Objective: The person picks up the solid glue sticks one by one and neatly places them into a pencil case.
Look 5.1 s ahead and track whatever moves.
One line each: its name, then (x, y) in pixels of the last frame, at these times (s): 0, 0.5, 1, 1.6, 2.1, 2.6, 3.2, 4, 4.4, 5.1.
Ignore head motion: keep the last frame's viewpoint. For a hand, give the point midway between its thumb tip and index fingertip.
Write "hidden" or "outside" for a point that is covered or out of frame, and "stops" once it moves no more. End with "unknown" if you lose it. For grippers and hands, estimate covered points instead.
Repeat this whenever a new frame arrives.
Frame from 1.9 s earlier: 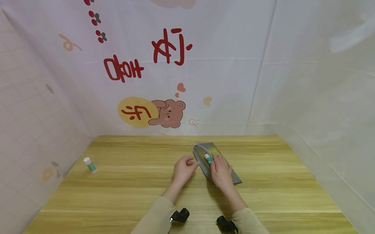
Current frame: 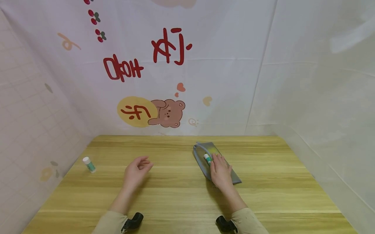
green and white glue stick: (89, 164) (89, 164) (89, 164) (89, 164) (89, 164) (89, 164) (90, 164) (90, 164) (93, 165) (107, 164)
left hand: (149, 162) (131, 163) (111, 164) (93, 166) (81, 165) (78, 164) (83, 161) (90, 162) (92, 164) (106, 161)

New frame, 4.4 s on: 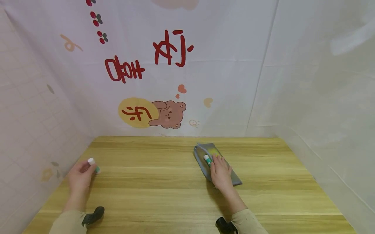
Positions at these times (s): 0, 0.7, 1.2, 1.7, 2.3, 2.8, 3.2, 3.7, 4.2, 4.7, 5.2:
green and white glue stick: (94, 166) (108, 165) (122, 165) (136, 166) (150, 165) (165, 163) (176, 163) (186, 166) (196, 163) (201, 164) (206, 165)
left hand: (93, 165) (106, 162) (121, 161) (135, 162) (150, 161) (165, 160) (176, 159) (186, 161) (196, 159) (201, 160) (204, 162)

